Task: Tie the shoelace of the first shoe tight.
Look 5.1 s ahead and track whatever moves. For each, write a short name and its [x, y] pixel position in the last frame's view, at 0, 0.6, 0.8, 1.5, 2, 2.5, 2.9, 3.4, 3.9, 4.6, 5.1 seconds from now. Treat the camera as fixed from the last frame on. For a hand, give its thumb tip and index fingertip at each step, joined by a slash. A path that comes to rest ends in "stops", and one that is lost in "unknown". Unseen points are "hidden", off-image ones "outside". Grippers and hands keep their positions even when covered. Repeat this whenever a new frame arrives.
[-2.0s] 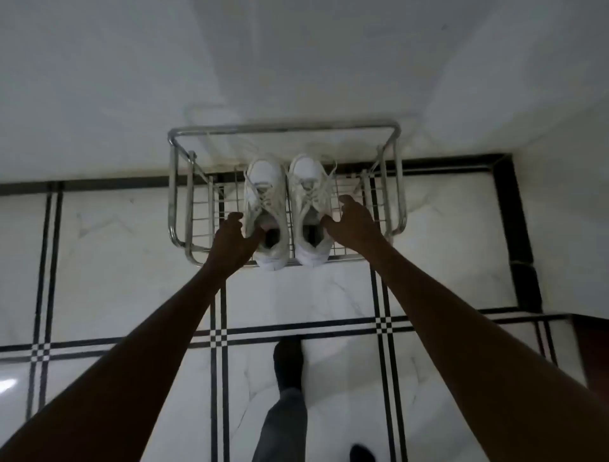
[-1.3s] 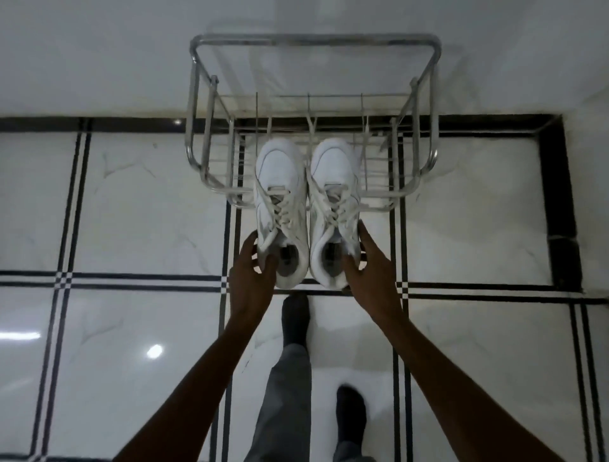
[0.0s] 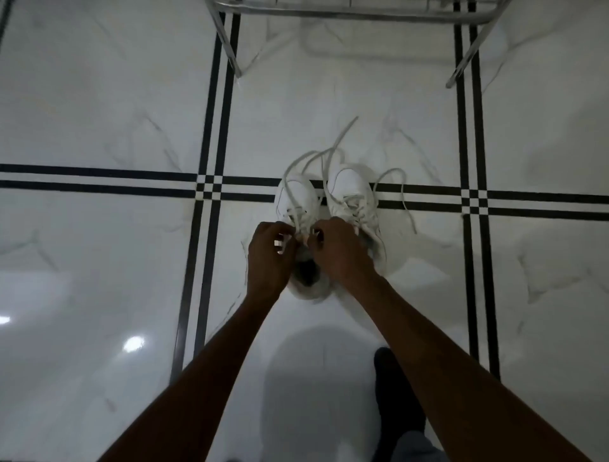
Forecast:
white sneaker: [302, 233] [295, 227] [292, 233] [290, 246] [291, 241] [293, 230] stops
left hand: [294, 239]/[293, 232] [271, 209]/[270, 211] [279, 216]/[274, 221] [277, 197]/[287, 221] [279, 197]/[277, 189] [191, 201]/[200, 220] [216, 166]/[234, 190] [213, 198]/[214, 198] [267, 223]/[272, 220] [269, 217]/[265, 222] [263, 225]/[261, 231]
right hand: [311, 231]/[315, 238] [313, 207]/[310, 208] [305, 214]/[304, 215] [276, 219]/[298, 230] [301, 203]/[307, 195] [347, 203]/[356, 211] [332, 194]/[339, 204] [336, 197]/[363, 172] [317, 218]/[313, 219] [317, 221]/[313, 225] [321, 226]/[318, 225]

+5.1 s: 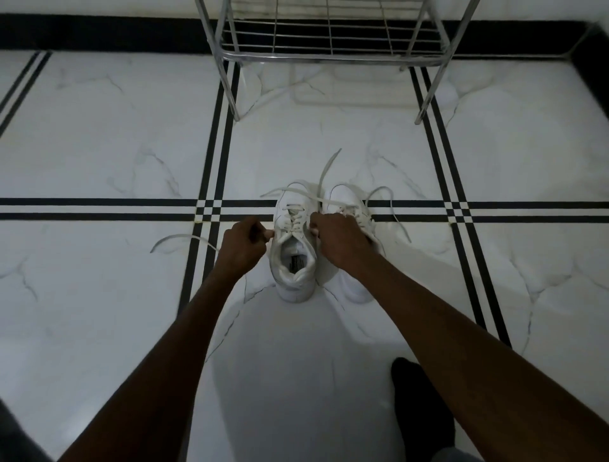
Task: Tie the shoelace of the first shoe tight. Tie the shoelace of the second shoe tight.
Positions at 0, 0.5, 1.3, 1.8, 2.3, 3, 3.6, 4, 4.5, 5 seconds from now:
white sneaker: [294, 241] [294, 242] [293, 243] [294, 243] [294, 244] [297, 240] [297, 240] [295, 241] [283, 239] [263, 230]
left hand: [265, 234]/[262, 240] [268, 190]/[278, 205] [278, 208]/[285, 192] [287, 209]/[274, 196] [290, 211]/[294, 205] [246, 236]/[253, 235] [270, 234]/[281, 221] [247, 245]/[261, 243] [256, 220]/[262, 225] [292, 200]/[293, 204]
right hand: [321, 231]/[318, 231] [313, 182]/[304, 193] [288, 205]/[286, 211] [299, 218]/[298, 213] [299, 208]/[305, 203] [329, 221]/[351, 222] [322, 229]/[321, 227] [332, 229]/[325, 229] [307, 236]/[305, 231] [340, 203]/[341, 198]

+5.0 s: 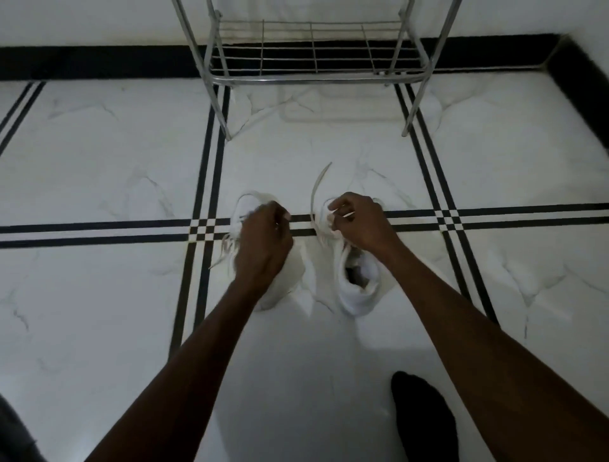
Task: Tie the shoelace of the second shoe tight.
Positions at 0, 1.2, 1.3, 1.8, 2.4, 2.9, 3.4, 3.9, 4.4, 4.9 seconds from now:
left hand: [286, 217]/[287, 221] [331, 232]/[329, 236] [332, 218]/[336, 229] [342, 196]/[354, 216] [335, 219]/[332, 213] [280, 204]/[271, 223] [330, 235]/[332, 237] [304, 244]/[316, 245] [314, 244]/[323, 244] [326, 228]/[326, 245]
right hand: [333, 218]/[334, 213] [355, 230]/[356, 237] [359, 221]/[357, 226] [334, 220]/[351, 238] [355, 216]/[359, 209] [388, 231]/[386, 243] [362, 235]/[357, 236] [372, 246]/[368, 246] [361, 247]/[356, 244] [377, 245]/[371, 258]

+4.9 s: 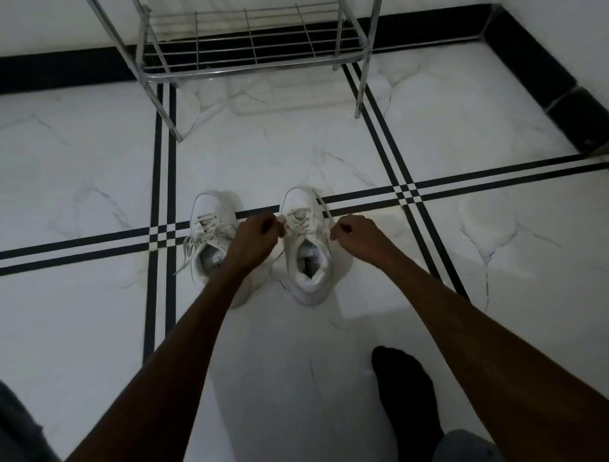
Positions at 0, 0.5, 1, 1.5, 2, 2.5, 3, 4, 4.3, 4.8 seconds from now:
left hand: [282, 217]/[284, 234] [287, 196]/[296, 204] [291, 212]/[300, 198] [295, 217]/[286, 199] [296, 215]/[287, 197] [299, 221]/[300, 212] [262, 227]/[265, 223] [283, 235]/[287, 233] [261, 255]/[276, 248] [237, 219]/[217, 205]
right hand: [336, 228]/[332, 241] [319, 199]/[305, 195] [307, 210]/[310, 206] [296, 204]/[296, 207] [294, 217]/[303, 212] [306, 218]/[313, 213] [345, 225]/[350, 230] [325, 231]/[326, 232] [342, 231]/[329, 223] [301, 250]/[316, 225]

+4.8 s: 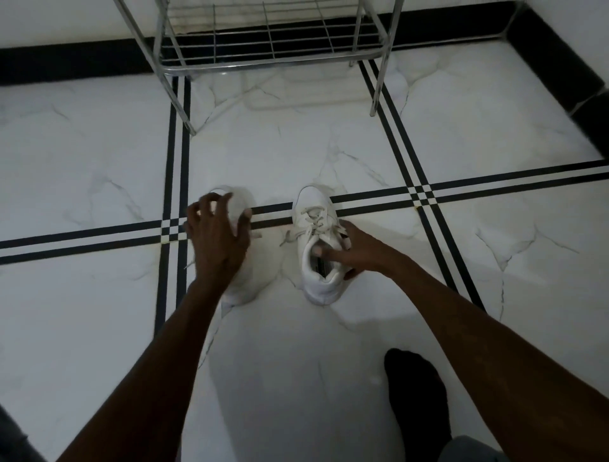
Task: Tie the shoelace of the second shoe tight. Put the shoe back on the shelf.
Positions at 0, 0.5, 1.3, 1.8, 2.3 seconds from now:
white sneaker: [228, 245] [232, 242] [243, 70] outside outside
white sneaker: [319, 244] [291, 233] [313, 111] outside outside
left hand: [249, 215]/[230, 201] [238, 244]/[235, 242] [229, 136]/[218, 115] outside outside
right hand: [313, 249]/[328, 224] [297, 241]/[305, 226] [331, 124]/[342, 98] outside outside

